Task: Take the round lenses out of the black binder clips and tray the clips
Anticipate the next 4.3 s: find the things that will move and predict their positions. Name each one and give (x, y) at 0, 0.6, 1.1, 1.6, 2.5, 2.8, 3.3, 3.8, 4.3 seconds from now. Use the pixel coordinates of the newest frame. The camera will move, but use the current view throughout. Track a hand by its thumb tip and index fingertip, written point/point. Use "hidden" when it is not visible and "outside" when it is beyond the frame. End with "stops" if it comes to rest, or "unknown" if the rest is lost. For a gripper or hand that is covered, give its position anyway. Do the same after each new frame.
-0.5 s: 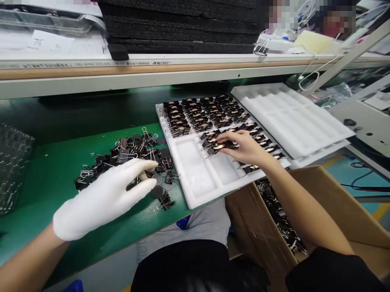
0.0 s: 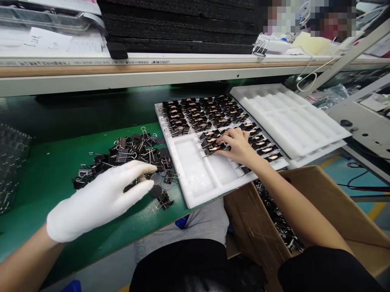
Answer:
gold watch case with two black binder clips: (214, 147) (221, 155) stops
round gold watch case: outside outside outside outside (6, 249) (115, 201) (142, 172) (150, 163) (162, 148)
dark round disc: hidden hidden (161, 192) (157, 204) (151, 184) (123, 196) (148, 169) (155, 163) (164, 148)
left hand: (165, 186)/(171, 169) (131, 171)/(136, 156) (64, 244)/(78, 222) outside (72, 216)/(54, 219) (147, 189)/(128, 186) (170, 168)/(153, 160) (163, 162)/(163, 154) (173, 207)/(165, 216)
right hand: (231, 150)/(233, 145) (214, 172)/(212, 171) (183, 185)/(168, 193) (172, 194)/(162, 191) (159, 179)/(158, 174) (160, 184)/(142, 197) (160, 167)/(154, 158) (164, 171)/(164, 163) (171, 143)/(172, 146)

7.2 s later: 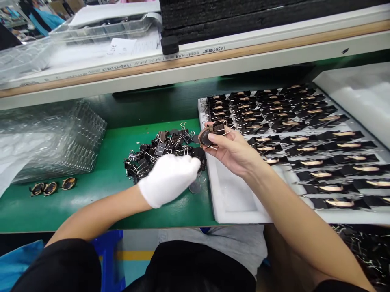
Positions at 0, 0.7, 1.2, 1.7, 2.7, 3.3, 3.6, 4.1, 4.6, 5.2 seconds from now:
round gold watch case: (207, 138) (187, 164) (186, 168) (196, 146) (190, 160) (208, 182) (267, 172) (270, 164) (269, 164) (279, 186)
dark round disc: (207, 138) (190, 167) (190, 170) (199, 147) hidden hidden hidden hidden hidden hidden
black binder clip: (219, 129) (200, 154) (199, 158) (210, 138) (204, 160) (217, 184) hidden hidden hidden hidden
black binder clip: (199, 156) (178, 159) (179, 162) (187, 155) (182, 159) (199, 179) (253, 172) (256, 164) (254, 164) hidden
left hand: (206, 168)/(203, 173) (192, 165)/(178, 171) (194, 168)/(174, 173) (193, 163)/(178, 175) (193, 152)/(195, 159) (211, 191)/(213, 177) (207, 190)/(213, 165) (205, 187)/(211, 167) (205, 188)/(210, 168) (174, 178)/(181, 161)
right hand: (221, 136)/(221, 126) (203, 169)/(203, 162) (203, 175)/(202, 163) (209, 146)/(215, 139) (224, 161)/(213, 133) (223, 193)/(222, 188) (283, 182)/(281, 177) (290, 171)/(290, 168) (289, 173)/(289, 170) (278, 179)/(273, 174)

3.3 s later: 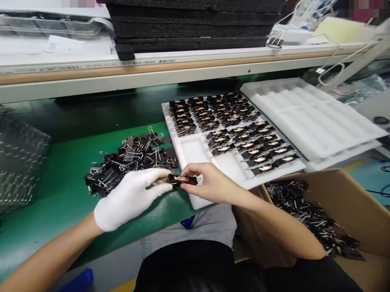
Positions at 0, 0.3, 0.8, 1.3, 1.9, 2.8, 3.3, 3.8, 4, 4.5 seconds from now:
round gold watch case: (182, 179) (228, 160) (230, 155) (229, 155) (235, 166) stops
round gold watch case: outside outside outside outside outside outside outside outside (46, 210) (88, 201)
dark round disc: hidden hidden hidden hidden (169, 190) (166, 213) (167, 212) (169, 211) (159, 217) (124, 193)
black binder clip: (174, 180) (219, 164) (220, 158) (219, 157) hidden hidden hidden hidden hidden hidden
left hand: (186, 187)/(187, 175) (183, 187)/(185, 163) (180, 185)/(184, 166) (180, 186)/(183, 167) (147, 184)/(153, 166) (17, 238)/outside (29, 230)/(16, 223) (89, 200)/(67, 200) (94, 191)/(81, 187) (138, 188)/(132, 156)
right hand: (198, 186)/(196, 183) (240, 166)/(238, 162) (243, 157)/(243, 155) (243, 159)/(243, 157) (236, 165)/(233, 161) (188, 195)/(182, 192) unknown

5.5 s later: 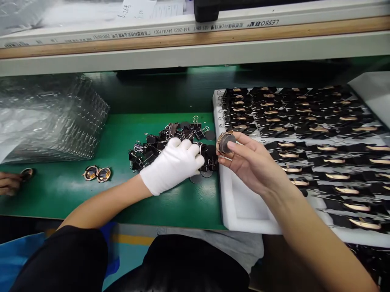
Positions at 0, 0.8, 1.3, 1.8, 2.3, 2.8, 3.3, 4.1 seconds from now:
round gold watch case: (226, 144) (209, 170) (203, 170) (219, 151) (213, 160) (250, 146) (278, 148) (218, 175)
dark round disc: (227, 144) (213, 168) (207, 169) (222, 146) (218, 155) (234, 148) (252, 139) (218, 176)
black binder clip: (204, 152) (202, 151) (199, 152) (204, 154) (209, 161) (246, 148) (240, 154) hidden
left hand: (210, 161)/(204, 162) (208, 149)/(195, 159) (210, 162)/(188, 165) (210, 166)/(192, 171) (216, 170)/(203, 179) (214, 163)/(211, 155) (221, 161)/(211, 159) (206, 165)/(190, 161)
right hand: (240, 143)/(240, 138) (228, 167)/(226, 158) (226, 166)/(226, 157) (236, 145)/(239, 140) (232, 157)/(234, 145) (268, 126)/(260, 132) (258, 137)/(249, 141) (224, 179)/(220, 174)

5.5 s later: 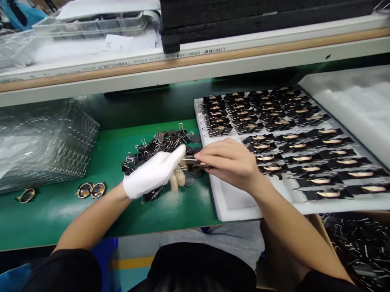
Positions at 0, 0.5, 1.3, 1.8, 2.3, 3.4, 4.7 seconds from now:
round gold watch case: (196, 161) (211, 171) (272, 171) (271, 171) hidden (281, 185) (281, 185)
round gold watch case: (97, 190) (97, 190) (97, 190) (97, 190) (97, 190) (101, 187) (184, 173)
dark round disc: hidden hidden hidden hidden hidden (200, 177) (185, 172)
black binder clip: (188, 161) (200, 171) (258, 175) (257, 174) hidden hidden hidden
left hand: (203, 154)/(197, 180) (215, 181)/(211, 184) (218, 197)/(223, 181) (215, 197)/(221, 181) unknown
right hand: (216, 165)/(207, 163) (226, 184)/(220, 166) (290, 181)/(288, 176) (291, 180)/(291, 174) (261, 181)/(258, 175) (214, 176)/(213, 171) (205, 174)/(195, 164)

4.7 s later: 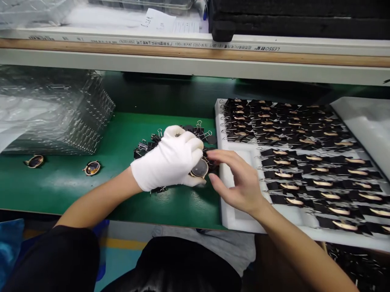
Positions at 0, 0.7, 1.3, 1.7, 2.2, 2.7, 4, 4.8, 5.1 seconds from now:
round gold watch case: (199, 168) (227, 154) (221, 169) (218, 171) (231, 150) (235, 150) (231, 164) (222, 177) (227, 166)
dark round disc: (200, 167) (226, 153) (220, 171) (225, 161) (229, 149) (233, 149) (231, 163) (221, 177) (227, 167)
black binder clip: hidden (203, 153) (210, 157) (207, 159) (215, 155) (223, 154) (229, 172) (228, 177) (231, 174)
black binder clip: hidden hidden hidden hidden hidden hidden (201, 155) (208, 163) (210, 159)
left hand: (219, 173)/(209, 158) (196, 160)/(196, 170) (219, 158)/(199, 166) (225, 175)/(197, 173) (217, 165)/(198, 172) (224, 162)/(212, 172) (196, 158)/(196, 166) (220, 174)/(193, 173) (212, 170)/(189, 169)
right hand: (223, 174)/(216, 162) (241, 152)/(237, 150) (234, 173)/(231, 165) (230, 178)/(227, 171) (245, 148)/(241, 146) (249, 148)/(244, 147) (244, 165)/(240, 161) (229, 183)/(228, 178) (237, 172)/(236, 167)

